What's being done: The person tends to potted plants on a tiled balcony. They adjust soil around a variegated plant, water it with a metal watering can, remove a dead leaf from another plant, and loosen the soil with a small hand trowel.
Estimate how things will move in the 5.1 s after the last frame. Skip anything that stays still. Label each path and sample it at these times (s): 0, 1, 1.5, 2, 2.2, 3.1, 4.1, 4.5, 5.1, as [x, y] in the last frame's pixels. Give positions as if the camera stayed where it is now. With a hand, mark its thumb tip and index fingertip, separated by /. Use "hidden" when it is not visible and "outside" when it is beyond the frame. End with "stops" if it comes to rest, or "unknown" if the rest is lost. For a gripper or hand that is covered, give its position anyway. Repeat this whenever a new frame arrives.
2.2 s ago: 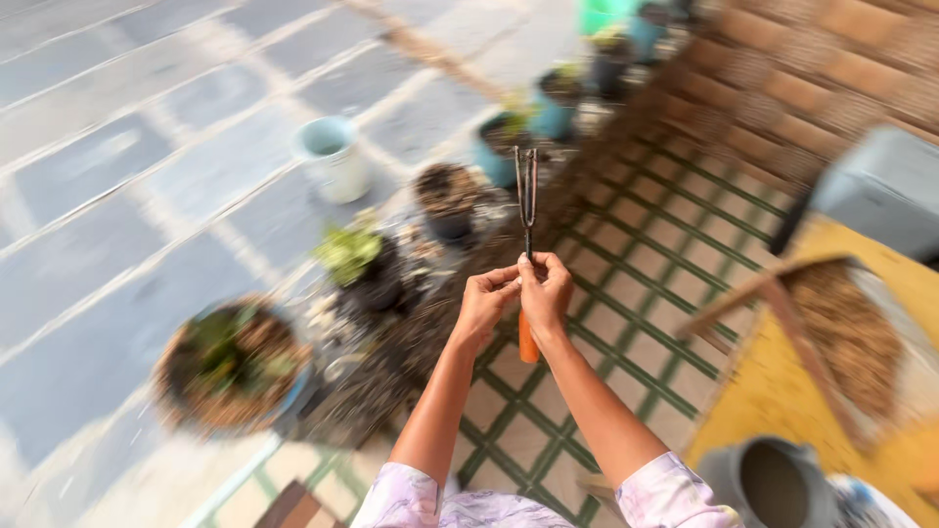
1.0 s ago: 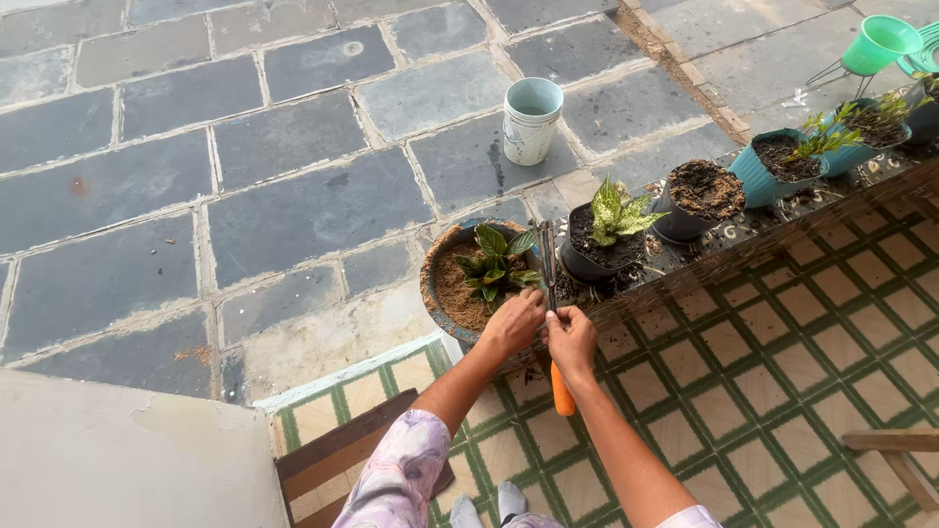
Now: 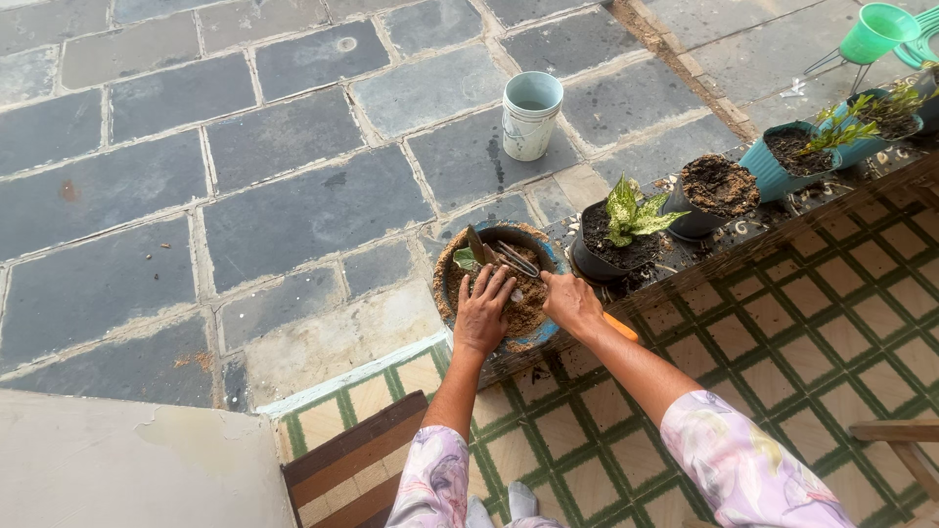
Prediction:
hand cultivator with orange handle: [560, 292] [560, 284] [565, 296] [580, 279] [563, 281] [571, 299] [577, 352] [572, 345] [575, 332]
right hand: [556, 287]/[544, 273] [555, 288]/[552, 280] [561, 299]/[560, 292] [591, 293]/[578, 274] [563, 283]/[534, 252] [566, 311]/[543, 277] [571, 342]/[568, 349] [569, 345]/[573, 350] [572, 331]/[571, 339]

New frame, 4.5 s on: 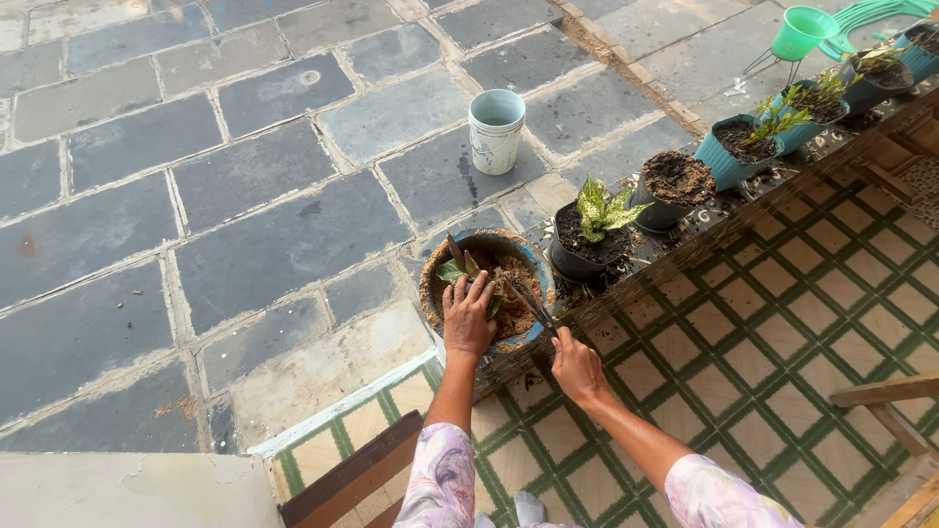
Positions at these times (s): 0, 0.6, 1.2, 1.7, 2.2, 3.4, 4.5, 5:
hand cultivator with orange handle: [558, 339] [559, 326] [562, 291] [574, 326] [557, 334] [531, 299] [485, 312] [492, 321]
left hand: [488, 324]/[491, 281] [486, 325]/[491, 282] [487, 324]/[491, 282] [487, 323]/[490, 281] [487, 324]/[490, 281] [512, 303]/[491, 264] [537, 314]/[508, 279] [532, 318]/[508, 278]
right hand: [555, 339]/[560, 344] [556, 326]/[556, 334] [561, 302]/[561, 298] [560, 315]/[565, 329] [549, 332]/[554, 338] [524, 288]/[522, 305] [471, 316]/[480, 318] [482, 326]/[490, 328]

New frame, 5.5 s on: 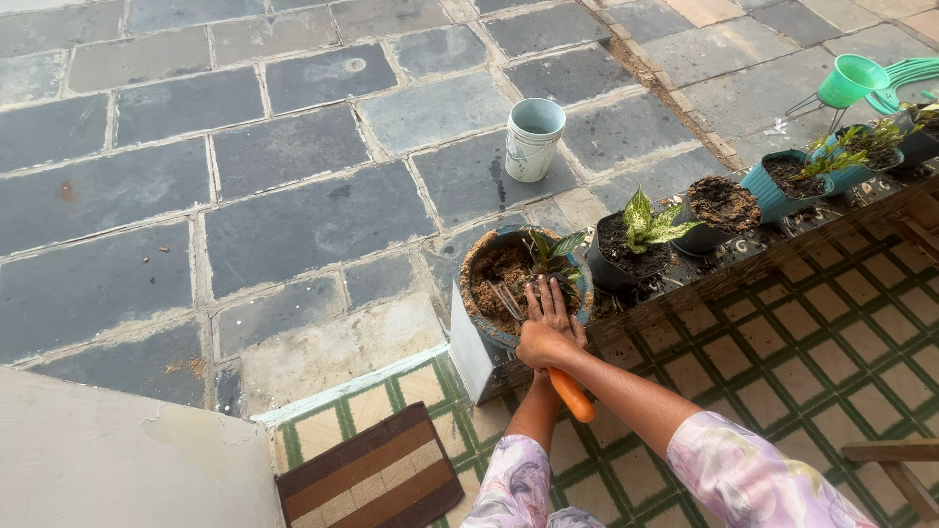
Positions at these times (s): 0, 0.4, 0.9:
hand cultivator with orange handle: [540, 346] [533, 306] [521, 304]
right hand: [533, 346]/[534, 330] [528, 287]/[537, 271] [506, 302]/[510, 313]

